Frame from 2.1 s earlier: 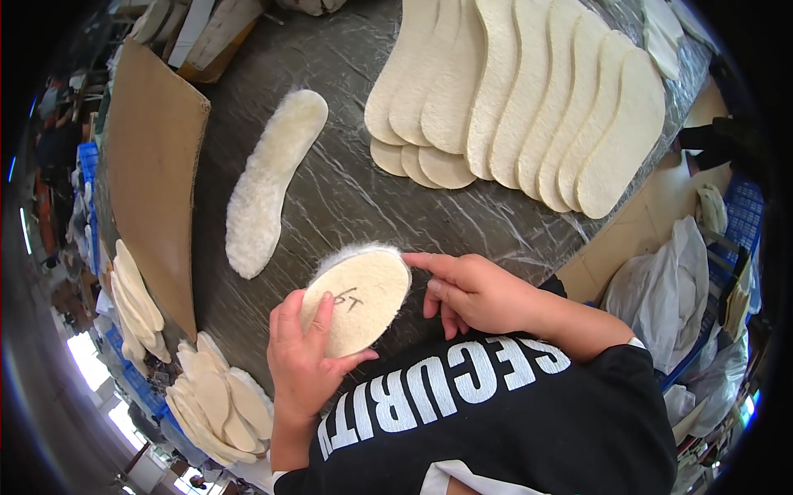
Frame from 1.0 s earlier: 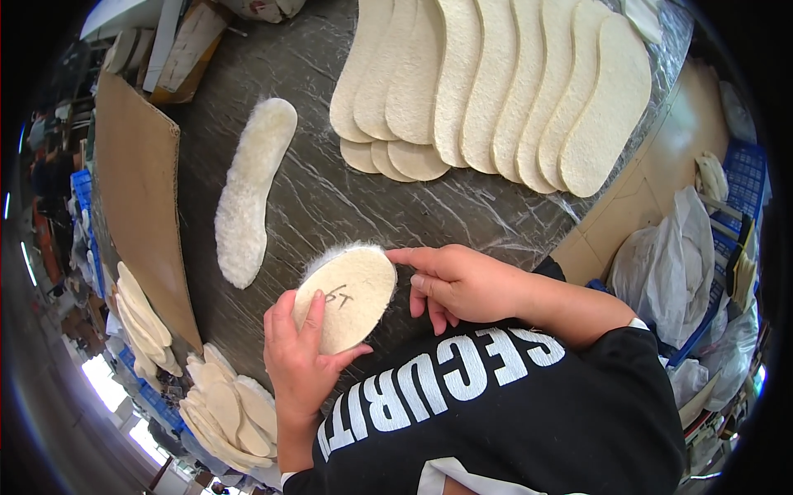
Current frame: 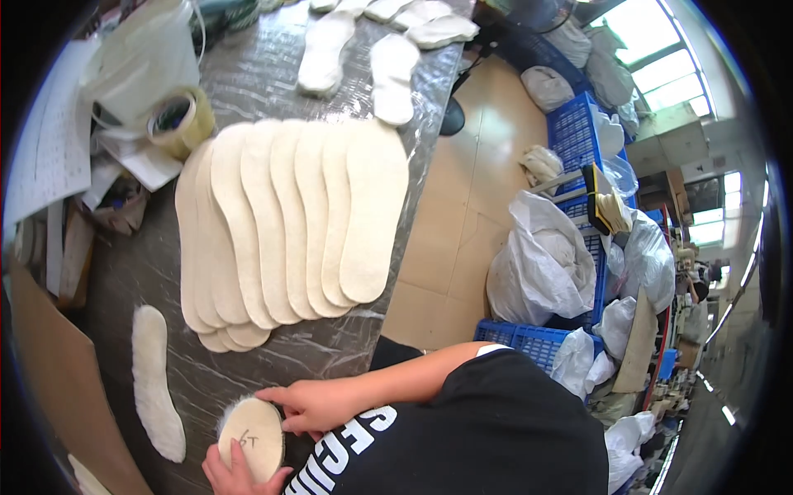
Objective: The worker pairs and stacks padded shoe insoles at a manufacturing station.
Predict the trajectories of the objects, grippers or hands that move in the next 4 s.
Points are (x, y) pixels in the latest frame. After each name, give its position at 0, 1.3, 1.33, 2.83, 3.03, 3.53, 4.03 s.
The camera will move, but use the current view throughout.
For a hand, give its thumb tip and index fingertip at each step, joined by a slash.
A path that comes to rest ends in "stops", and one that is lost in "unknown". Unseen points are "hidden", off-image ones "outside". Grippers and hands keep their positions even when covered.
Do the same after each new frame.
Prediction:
felt insole with fleece layer: (250, 448) (260, 445) (258, 444) (261, 449) (262, 448) (252, 430) (243, 435)
left hand: (289, 472)/(227, 445) (297, 469)/(238, 441) (298, 469)/(239, 440) (246, 469)/(239, 469) (245, 466)/(239, 467) (225, 447)/(225, 452) (219, 445)/(217, 449)
right hand: (288, 428)/(260, 391) (313, 420)/(265, 371) (314, 427)/(256, 381) (319, 439)/(242, 410) (319, 440)/(242, 409) (305, 395)/(240, 352) (282, 427)/(216, 390)

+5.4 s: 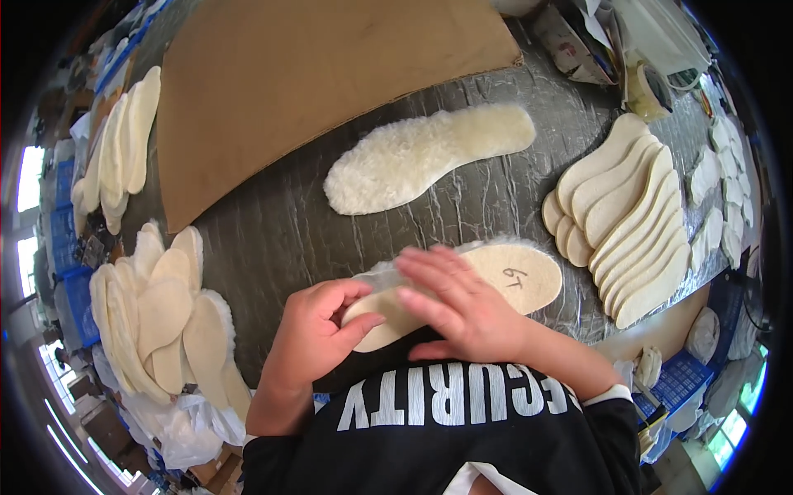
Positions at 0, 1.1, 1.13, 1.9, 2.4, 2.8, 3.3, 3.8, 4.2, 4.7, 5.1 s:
felt insole with fleece layer: (477, 272) (432, 281) (432, 280) (434, 279) (434, 280) (425, 285) (434, 282) (410, 295) (403, 301) (422, 290) (442, 278)
left hand: (372, 316)/(363, 296) (367, 273)/(376, 277) (368, 273)/(376, 278) (375, 275)/(384, 281) (375, 278)/(384, 281) (405, 313)/(390, 282) (387, 323)/(367, 313) (362, 324)/(343, 313) (371, 312)/(350, 290) (363, 311)/(351, 303) (312, 301)/(316, 201)
right hand: (421, 350)/(402, 283) (432, 309)/(400, 258) (432, 309)/(401, 257) (437, 306)/(408, 253) (436, 305)/(411, 252) (429, 307)/(413, 276) (423, 328)/(419, 300) (424, 312)/(421, 273) (421, 314)/(425, 295) (456, 301)/(458, 261) (450, 260)/(445, 267)

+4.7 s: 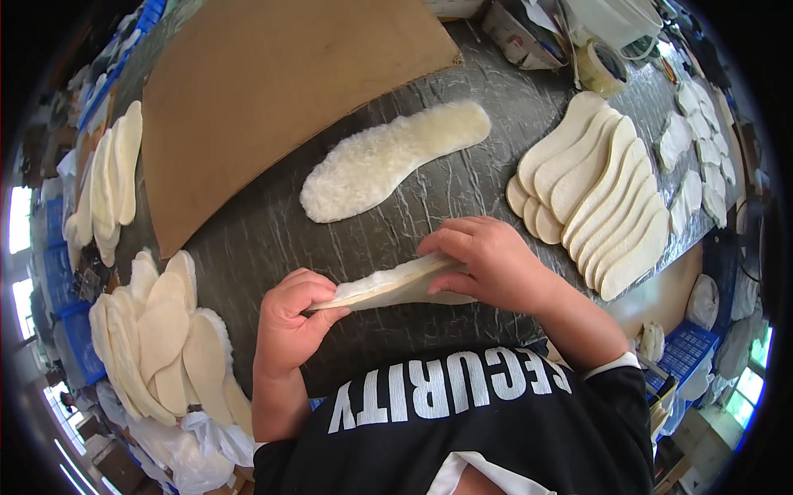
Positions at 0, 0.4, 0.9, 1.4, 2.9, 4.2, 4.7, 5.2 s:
felt insole with fleece layer: (399, 285) (419, 272) (447, 304) (452, 313) (428, 283) (73, 350) hidden hidden
left hand: (347, 311)/(334, 304) (293, 300)/(290, 212) (382, 302)/(368, 252) (383, 312)/(365, 287) (408, 325)/(385, 255) (97, 411)/(86, 401) (334, 218)/(317, 180) (321, 211)/(320, 204)
right hand: (434, 291)/(430, 252) (423, 254)/(420, 262) (423, 284)/(410, 289) (433, 300)/(420, 310) (398, 333)/(391, 252) (493, 250)/(493, 236) (429, 159)/(430, 101) (402, 181)/(399, 163)

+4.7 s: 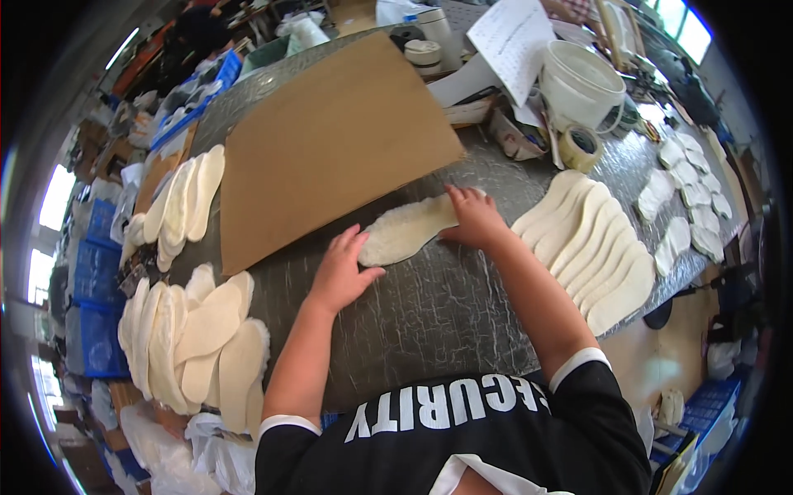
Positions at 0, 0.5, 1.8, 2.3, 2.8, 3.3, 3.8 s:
white fleece insole: (413, 226) (417, 223) (460, 329) (417, 332) (552, 339) stops
cream felt insole: (626, 295) (626, 295) (626, 295) (629, 293) (642, 288) (691, 289) (609, 257)
left hand: (370, 272)/(360, 241) (360, 267)/(361, 260) (371, 349)/(375, 334) (328, 338)/(334, 331) (537, 330)/(558, 324) (580, 271)/(573, 278) (579, 276)/(587, 269)
right hand: (444, 234)/(445, 188) (423, 250)/(421, 236) (504, 336)/(503, 320) (580, 330)/(601, 307) (619, 312)/(617, 309) (701, 311)/(693, 308) (575, 336)/(584, 317)

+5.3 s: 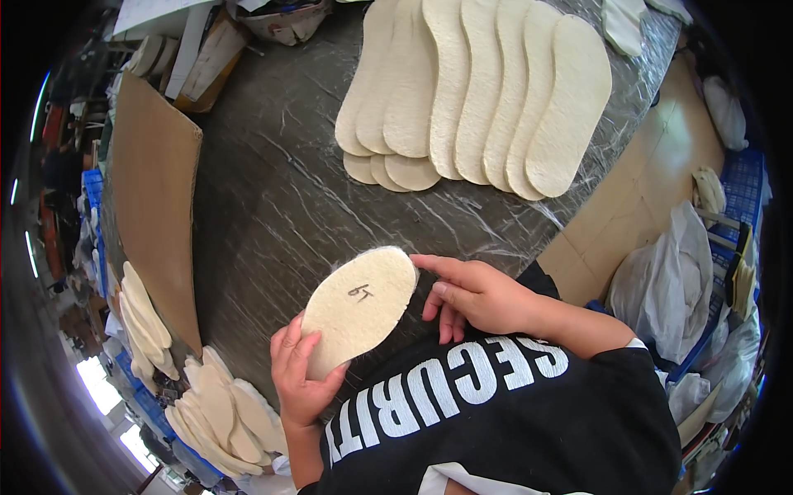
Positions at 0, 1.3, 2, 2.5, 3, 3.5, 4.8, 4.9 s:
white fleece insole: (347, 266) (340, 264) (315, 286) (306, 310) (309, 302) (307, 295) (283, 329) (286, 327)
cream felt insole: (353, 316) (352, 313) (329, 316) (317, 321) (314, 317) (313, 315) (289, 321) (288, 320)
left hand: (342, 363)/(317, 336) (341, 360)/(318, 331) (354, 363)/(328, 333) (327, 351)/(312, 342) (323, 336)/(311, 337) (321, 329)/(313, 331) (304, 320)/(311, 310) (312, 318)/(319, 313)
right hand: (437, 289)/(411, 263) (436, 294)/(414, 279) (414, 324)/(353, 284) (435, 320)/(367, 282) (439, 323)/(362, 276) (425, 328)/(359, 267) (350, 332)/(280, 296) (350, 331)/(279, 295)

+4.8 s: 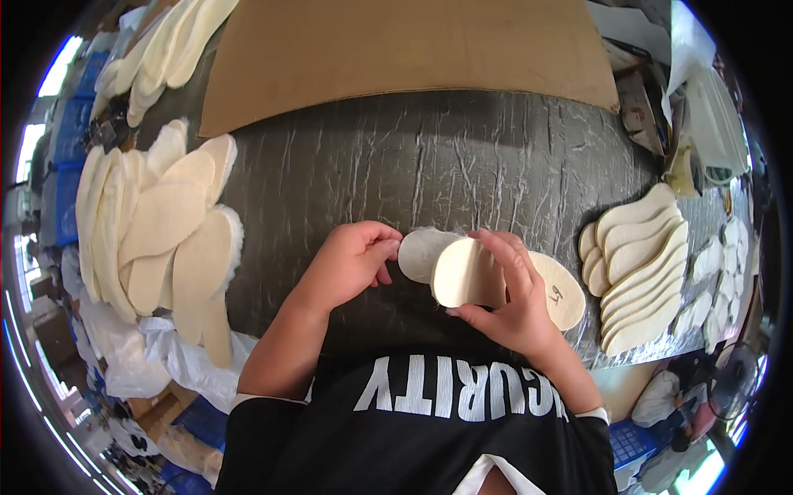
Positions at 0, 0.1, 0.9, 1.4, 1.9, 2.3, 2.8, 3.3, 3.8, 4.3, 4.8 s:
white fleece insole: (425, 255) (426, 255) (441, 241) (443, 241) (445, 241) (446, 239) (455, 240) (435, 240) (465, 230) (500, 312) (491, 329)
cream felt insole: (493, 278) (492, 277) (487, 275) (490, 273) (490, 272) (488, 271) (479, 264) (456, 282) (460, 273) (507, 298) (491, 308)
left hand: (392, 246)/(398, 243) (400, 253)/(402, 252) (423, 260)/(428, 263) (427, 262)/(431, 267) (428, 261)/(432, 270) (428, 260)/(430, 267) (394, 276)/(385, 265) (379, 259)/(365, 253) (383, 221)/(379, 216) (464, 286)/(475, 280) (454, 305)/(463, 303)
right hand: (453, 311)/(472, 235) (455, 311)/(475, 234) (463, 306)/(473, 241) (463, 305)/(472, 240) (459, 301)/(469, 239) (457, 294)/(466, 236) (474, 278)/(490, 220) (463, 270)/(466, 250) (469, 244)/(469, 240) (462, 239)/(445, 255) (470, 266)/(433, 271)

